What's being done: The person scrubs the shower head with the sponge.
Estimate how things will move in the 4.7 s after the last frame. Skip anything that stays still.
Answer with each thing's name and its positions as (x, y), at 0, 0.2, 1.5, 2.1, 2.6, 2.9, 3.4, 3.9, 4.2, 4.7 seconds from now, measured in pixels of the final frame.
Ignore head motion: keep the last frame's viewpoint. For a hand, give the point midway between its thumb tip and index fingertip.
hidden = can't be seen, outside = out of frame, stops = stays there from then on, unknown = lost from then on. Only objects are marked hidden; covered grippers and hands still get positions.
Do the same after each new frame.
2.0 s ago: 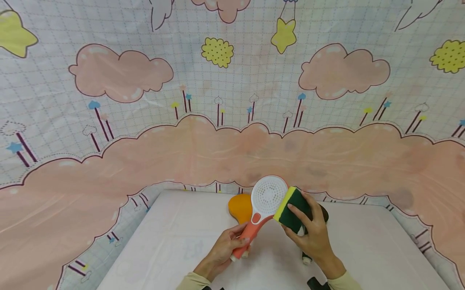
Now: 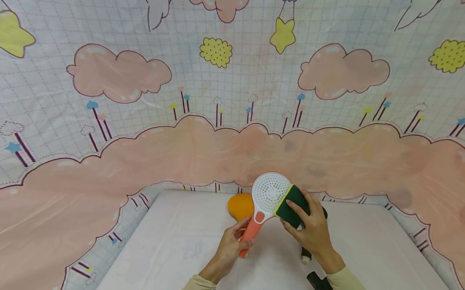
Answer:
coral pink shower head: (263, 209) (264, 210) (266, 215) (265, 213) (267, 218) (268, 220) (267, 222) (271, 221) (271, 221) (268, 226)
green and yellow sponge: (292, 206) (290, 207) (295, 206) (285, 213) (290, 207) (293, 205) (284, 209) (289, 204) (287, 202) (281, 208)
left hand: (248, 228) (249, 228) (251, 233) (252, 230) (252, 237) (253, 239) (255, 237) stops
right hand: (280, 211) (277, 214) (282, 211) (272, 219) (278, 214) (281, 211) (272, 215) (276, 211) (274, 209) (269, 217)

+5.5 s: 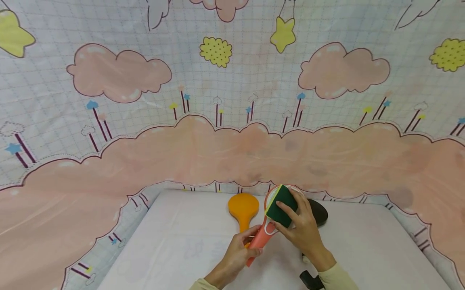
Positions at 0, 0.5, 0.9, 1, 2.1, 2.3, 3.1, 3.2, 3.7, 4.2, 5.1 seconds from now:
coral pink shower head: (270, 226) (272, 226) (272, 226) (270, 227) (263, 205) (264, 206) (264, 208) (264, 208) (263, 206) (267, 201) (267, 203)
green and yellow sponge: (282, 205) (283, 203) (282, 203) (280, 203) (274, 216) (274, 216) (280, 209) (279, 210) (273, 219) (270, 228) (269, 232)
left hand: (259, 237) (260, 239) (259, 240) (259, 239) (253, 230) (254, 229) (253, 222) stops
right hand: (270, 213) (272, 209) (270, 209) (269, 211) (262, 224) (262, 224) (268, 218) (268, 219) (262, 228) (257, 237) (257, 242)

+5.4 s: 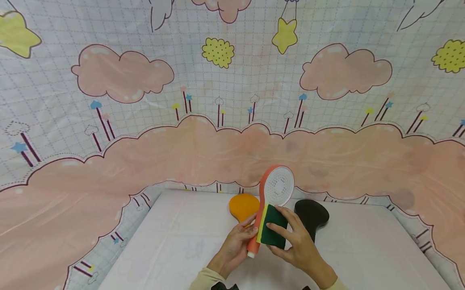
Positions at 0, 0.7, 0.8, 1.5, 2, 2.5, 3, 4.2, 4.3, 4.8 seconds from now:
coral pink shower head: (267, 201) (266, 202) (266, 202) (264, 202) (265, 203) (264, 201) (264, 201) (265, 208) stops
green and yellow sponge: (273, 226) (270, 231) (269, 232) (269, 235) (272, 229) (269, 231) (269, 231) (282, 216) (285, 215) (297, 207)
left hand: (255, 220) (253, 219) (253, 218) (252, 218) (253, 221) (251, 217) (250, 217) (252, 224) (251, 224) (250, 228)
right hand: (261, 235) (258, 242) (257, 243) (256, 245) (260, 239) (258, 241) (256, 241) (272, 225) (274, 222) (286, 212)

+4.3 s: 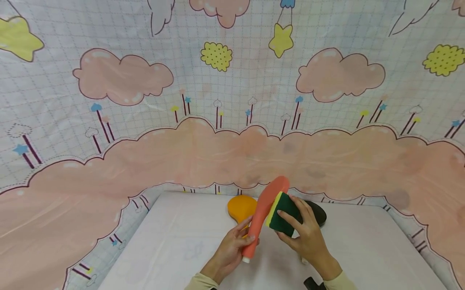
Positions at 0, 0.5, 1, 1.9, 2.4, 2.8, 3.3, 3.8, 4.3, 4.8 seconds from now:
coral pink shower head: (264, 209) (265, 210) (265, 212) (261, 210) (261, 208) (261, 205) (261, 205) (261, 206) (269, 209) (273, 213)
green and yellow sponge: (283, 214) (294, 206) (297, 205) (278, 217) (275, 222) (270, 227) (269, 235) (276, 241) (296, 232) (309, 233)
left hand: (250, 225) (248, 229) (249, 230) (252, 228) (252, 225) (252, 225) (252, 220) (254, 219) (263, 223) (270, 224)
right hand: (272, 222) (283, 212) (284, 209) (267, 225) (263, 230) (259, 236) (257, 245) (264, 250) (284, 240) (297, 240)

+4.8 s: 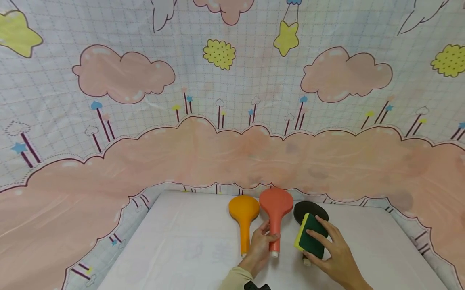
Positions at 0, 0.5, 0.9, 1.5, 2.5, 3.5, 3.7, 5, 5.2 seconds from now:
coral pink shower head: (275, 214) (277, 217) (277, 220) (280, 221) (287, 252) stops
green and yellow sponge: (312, 235) (314, 238) (314, 239) (314, 239) (306, 231) (289, 233) (288, 233) (289, 230) (288, 227)
left hand: (271, 225) (273, 228) (273, 230) (275, 233) (256, 227) (239, 231) (240, 232) (232, 228) (234, 226)
right hand: (299, 242) (303, 246) (302, 246) (302, 246) (295, 238) (278, 239) (277, 239) (278, 233) (276, 232)

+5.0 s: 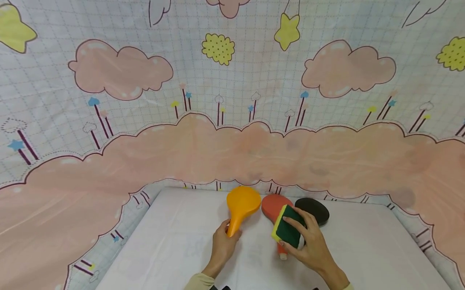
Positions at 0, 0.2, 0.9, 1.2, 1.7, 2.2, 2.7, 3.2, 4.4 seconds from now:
green and yellow sponge: (288, 226) (287, 224) (278, 217) (275, 216) (276, 217) (288, 212) (288, 211) (279, 217) (296, 212)
orange shower head: (240, 210) (242, 208) (253, 206) (256, 208) (259, 210) (261, 211) (261, 210) (261, 209) (261, 219)
left hand: (232, 224) (234, 223) (244, 223) (247, 225) (249, 228) (249, 230) (250, 230) (251, 227) (245, 238)
right hand: (277, 230) (275, 229) (266, 223) (263, 223) (264, 223) (276, 217) (276, 216) (268, 224) (284, 218)

